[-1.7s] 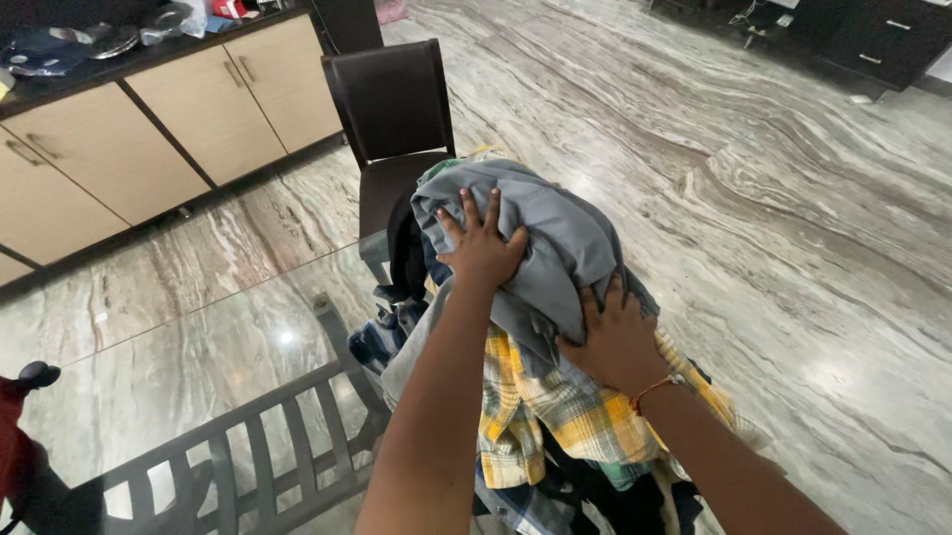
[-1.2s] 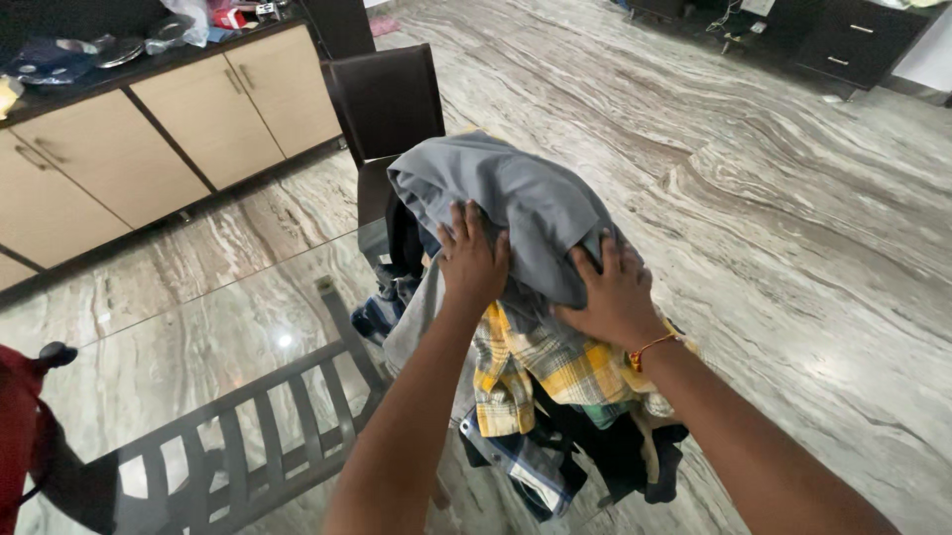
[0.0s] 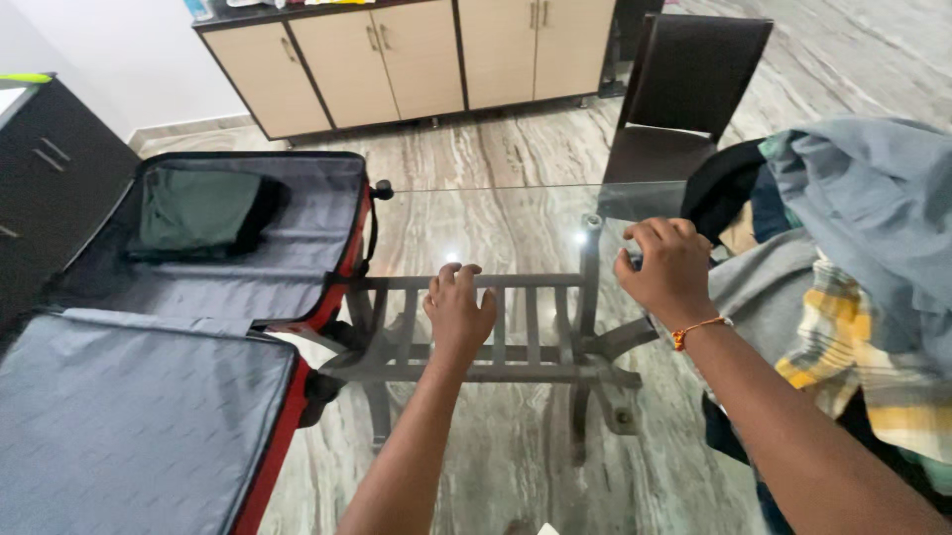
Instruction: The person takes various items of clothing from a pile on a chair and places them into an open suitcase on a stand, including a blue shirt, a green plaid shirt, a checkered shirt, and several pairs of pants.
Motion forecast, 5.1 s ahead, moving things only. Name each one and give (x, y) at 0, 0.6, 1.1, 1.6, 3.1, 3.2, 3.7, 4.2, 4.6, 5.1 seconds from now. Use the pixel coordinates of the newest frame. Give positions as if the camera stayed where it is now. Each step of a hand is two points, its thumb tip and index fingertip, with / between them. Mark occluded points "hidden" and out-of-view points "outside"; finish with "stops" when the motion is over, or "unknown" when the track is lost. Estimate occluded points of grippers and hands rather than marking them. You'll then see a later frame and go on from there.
dark green pants: (199, 211) (199, 211) (199, 211) (199, 211) (122, 190) (115, 190) (158, 192) (240, 323) (298, 402) (242, 361)
left hand: (488, 294)/(476, 270) (342, 351)/(312, 339) (312, 381)/(280, 369) (237, 364)/(211, 348) (198, 196)/(173, 194) (180, 182)/(167, 181) (41, 177)/(119, 149) (319, 368)/(336, 366) (294, 386)/(340, 379) (200, 363)/(240, 323)
right hand: (623, 253)/(629, 241) (512, 268)/(518, 263) (438, 272)/(444, 268) (334, 260)/(340, 257) (269, 254)/(278, 235) (270, 252)/(278, 232) (320, 227)/(337, 227) (321, 283)/(307, 278) (298, 378)/(290, 369) (344, 308)/(329, 328)

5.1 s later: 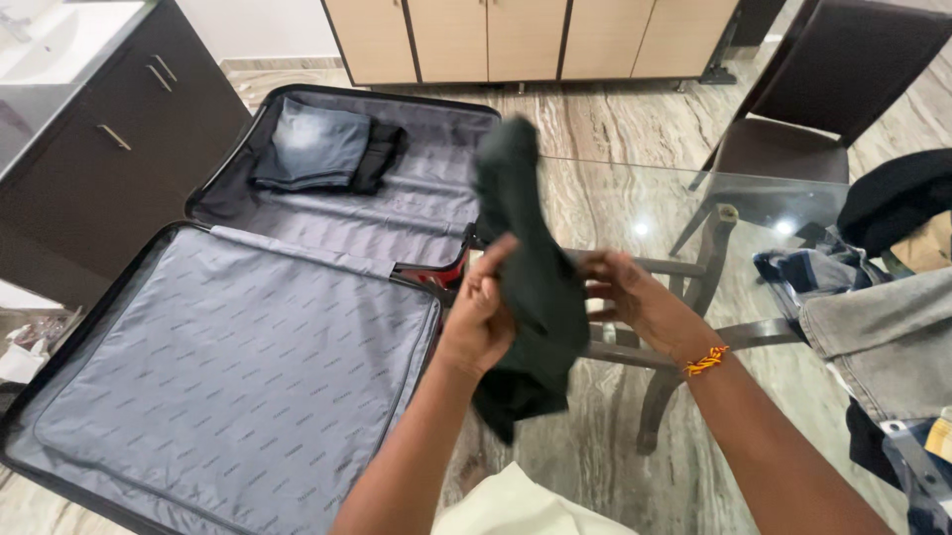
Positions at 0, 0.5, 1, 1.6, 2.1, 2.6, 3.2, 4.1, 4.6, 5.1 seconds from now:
dark green pants: (528, 290) (615, 363) (731, 325) outside (948, 217) outside outside outside outside outside
left hand: (492, 285)/(514, 255) (577, 329)/(550, 285) (521, 301)/(498, 294) (579, 126)/(563, 12) outside (874, 259)/(899, 263) outside outside/(901, 106) (943, 333)/(895, 275) (924, 342)/(887, 281)
right hand: (623, 256)/(577, 275) (594, 309)/(595, 251) (728, 213)/(736, 179) outside outside outside outside outside (949, 492)/outside (930, 498)/(945, 454)

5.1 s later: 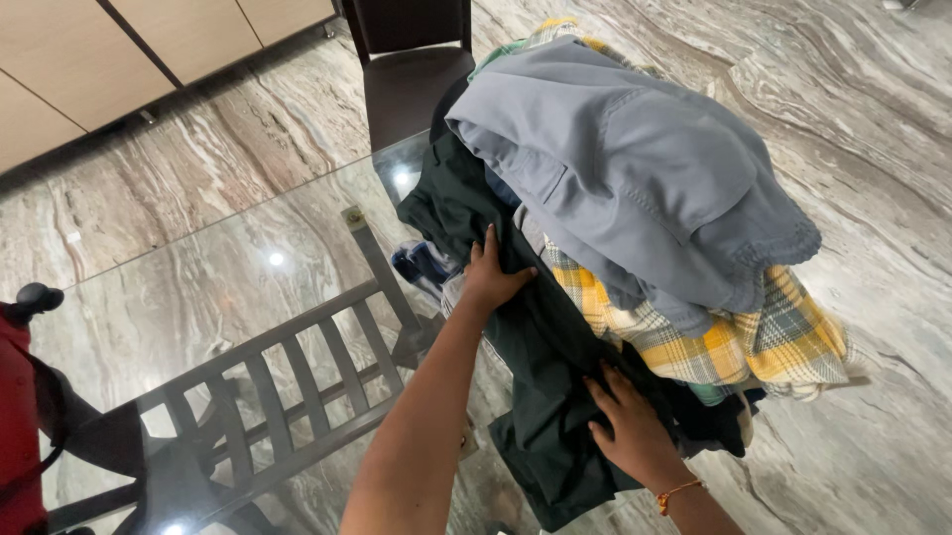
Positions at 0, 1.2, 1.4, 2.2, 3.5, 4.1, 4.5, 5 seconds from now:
dark green pants: (533, 330) (428, 432) stops
left hand: (533, 273)/(487, 223) outside/(68, 529) outside outside outside outside outside outside
right hand: (589, 426)/(585, 374) outside outside outside outside outside outside outside

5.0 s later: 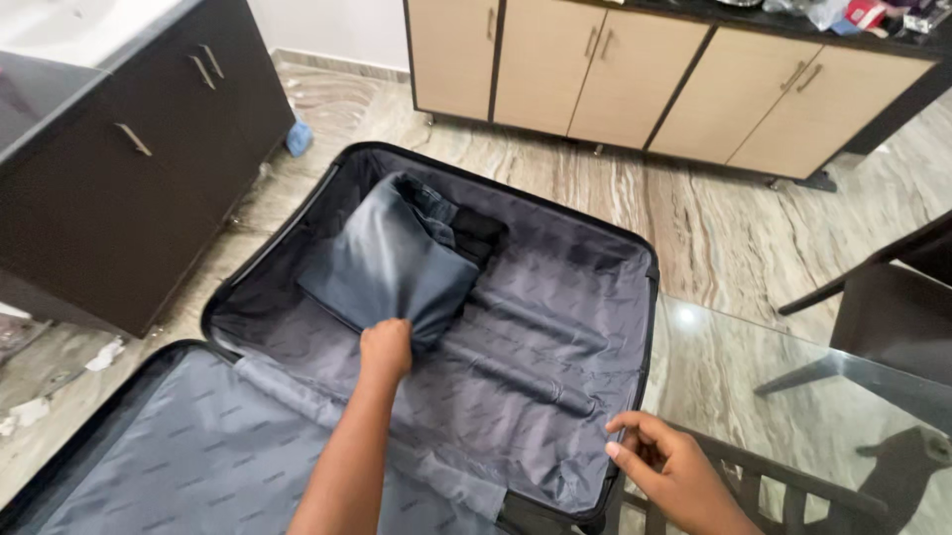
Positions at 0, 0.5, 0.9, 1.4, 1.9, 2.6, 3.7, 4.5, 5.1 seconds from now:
faded blue jeans: (390, 265) (400, 300) (627, 474) outside outside outside outside outside outside
left hand: (402, 337)/(406, 335) (455, 357)/(447, 349) (662, 490)/(628, 488) outside outside unknown
right hand: (613, 457)/(611, 439) (674, 528)/(667, 510) outside outside unknown

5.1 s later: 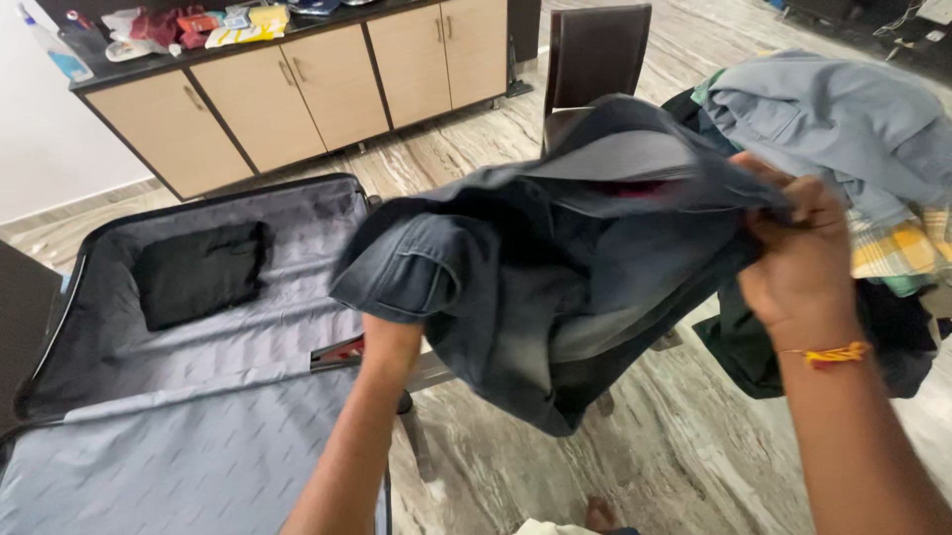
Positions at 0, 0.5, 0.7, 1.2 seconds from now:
faded blue jeans: (558, 260) (660, 242) (669, 208) (767, 145)
left hand: (426, 283)/(412, 251) (413, 204)/(411, 192) (434, 145)/(460, 133) (606, 59)/(622, 35)
right hand: (754, 208)/(788, 214) outside/(933, 84) outside/(936, 53) outside

